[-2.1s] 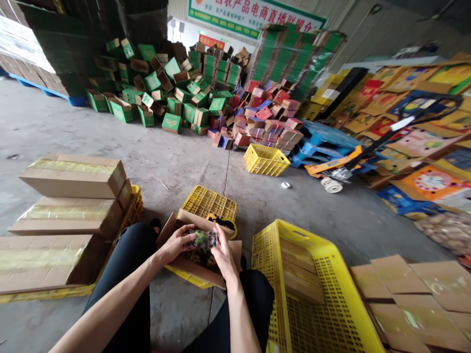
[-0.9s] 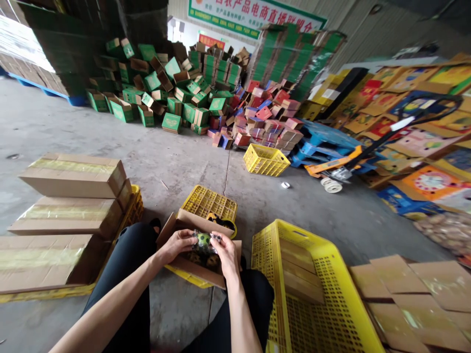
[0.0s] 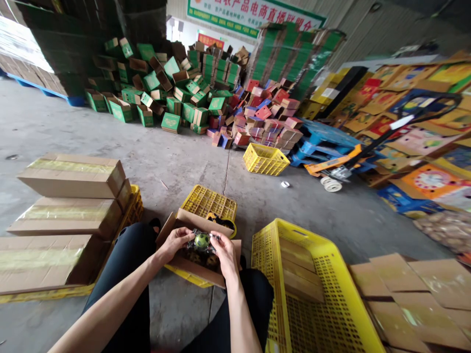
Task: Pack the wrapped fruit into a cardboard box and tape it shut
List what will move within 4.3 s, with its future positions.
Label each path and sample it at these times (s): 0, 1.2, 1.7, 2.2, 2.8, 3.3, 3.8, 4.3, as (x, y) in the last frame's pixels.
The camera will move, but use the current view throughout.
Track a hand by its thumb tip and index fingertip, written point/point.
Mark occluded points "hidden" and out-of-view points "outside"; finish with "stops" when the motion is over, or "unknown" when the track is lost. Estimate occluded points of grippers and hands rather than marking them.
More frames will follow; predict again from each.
left hand: (196, 234)/(191, 237) (196, 231)/(198, 236) (197, 233)/(200, 235) (199, 237)/(199, 236) (199, 238)/(195, 235) (199, 238)/(197, 234) stops

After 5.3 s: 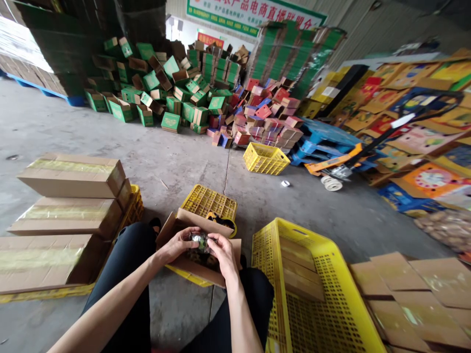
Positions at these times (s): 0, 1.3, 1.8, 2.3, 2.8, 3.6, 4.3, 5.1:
green fruit in clear plastic wrap: (202, 241) (202, 241) (199, 236) (200, 238) (198, 236) (203, 239) (203, 237) (211, 233)
right hand: (207, 238)/(208, 236) (210, 237)/(208, 238) (207, 239)/(207, 231) (210, 238)/(207, 236) (209, 237)/(209, 232) (202, 246)/(205, 233) (203, 244)/(203, 230) (219, 233)/(220, 231)

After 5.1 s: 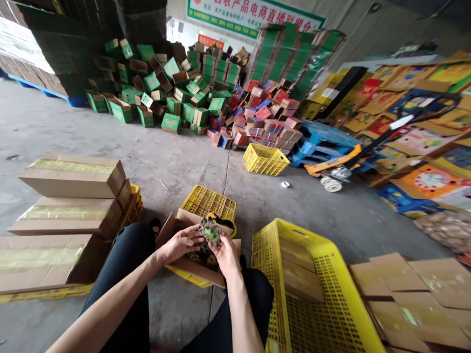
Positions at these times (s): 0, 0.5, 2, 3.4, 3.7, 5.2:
green fruit in clear plastic wrap: (210, 233) (200, 235) (202, 241) hidden (205, 247) hidden
left hand: (195, 242)/(201, 225) (199, 242)/(206, 235) (198, 237)/(198, 232) (191, 236)/(192, 228) (193, 236)/(192, 230) (194, 229)/(194, 232)
right hand: (219, 233)/(219, 231) (208, 236)/(202, 235) (211, 235)/(210, 234) unknown

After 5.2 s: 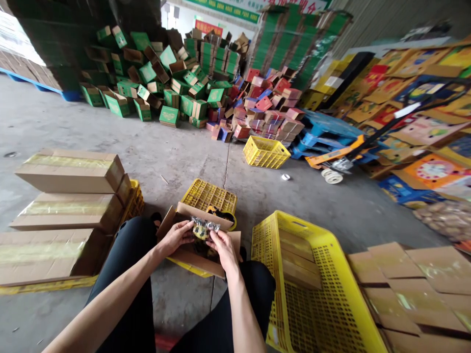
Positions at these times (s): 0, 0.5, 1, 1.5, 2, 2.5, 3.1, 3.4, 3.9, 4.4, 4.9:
left hand: (194, 222)/(195, 225) (194, 224)/(193, 228) (193, 222)/(191, 229) (195, 226)/(194, 224) (196, 226)/(196, 222) (199, 236)/(200, 224) (196, 228)/(196, 227) (195, 225)/(194, 228) (194, 229)/(193, 226) (193, 225)/(191, 227) (197, 229)/(198, 229)
right hand: (210, 230)/(207, 228) (211, 229)/(209, 228) (209, 231)/(208, 227) (212, 229)/(214, 221) (206, 234)/(206, 225) (213, 229)/(211, 227) (209, 232)/(209, 225) (208, 235)/(207, 225) (210, 232)/(211, 227) (211, 231)/(210, 230) (208, 232)/(208, 237)

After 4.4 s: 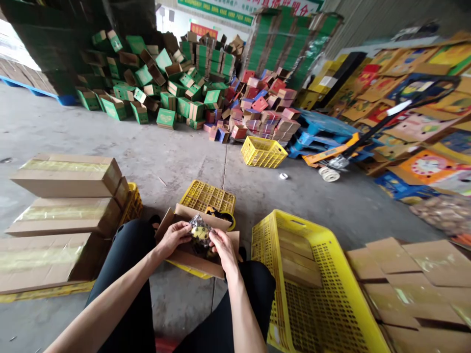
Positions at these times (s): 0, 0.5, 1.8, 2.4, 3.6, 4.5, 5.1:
yellowish spotted fruit in clear plastic wrap: (200, 232) (198, 236) (197, 233) (198, 233) (203, 233) (198, 236) (201, 242)
left hand: (191, 226)/(189, 228) (196, 229)/(197, 229) (191, 226)/(190, 226) (195, 229)/(195, 225) (197, 235)/(200, 228) (193, 226)/(192, 230) (188, 235)/(188, 230)
right hand: (209, 231)/(208, 230) (206, 233)/(206, 238) (201, 238)/(199, 230) (205, 235)/(204, 231) (211, 228)/(209, 230) (212, 228)/(210, 231) (210, 238)/(205, 237)

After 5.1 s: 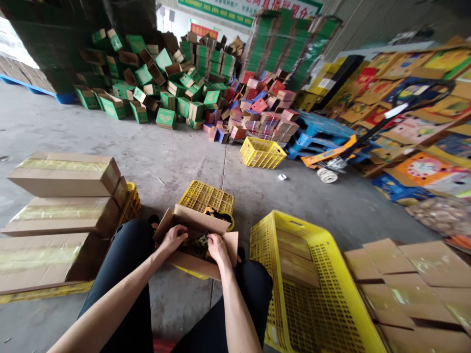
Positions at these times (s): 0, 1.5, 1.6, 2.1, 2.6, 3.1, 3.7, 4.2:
left hand: (187, 235)/(187, 230) (193, 228)/(192, 230) (192, 227)/(191, 230) (199, 244)/(200, 229) (200, 247)/(202, 226) (200, 242)/(202, 236) (200, 244)/(204, 230) (198, 241)/(205, 232)
right hand: (209, 239)/(204, 237) (207, 238)/(208, 224) (207, 239)/(208, 223) (210, 232)/(211, 222) (211, 232)/(213, 233) (210, 234)/(212, 234) (215, 229)/(212, 228) (216, 228)/(213, 227)

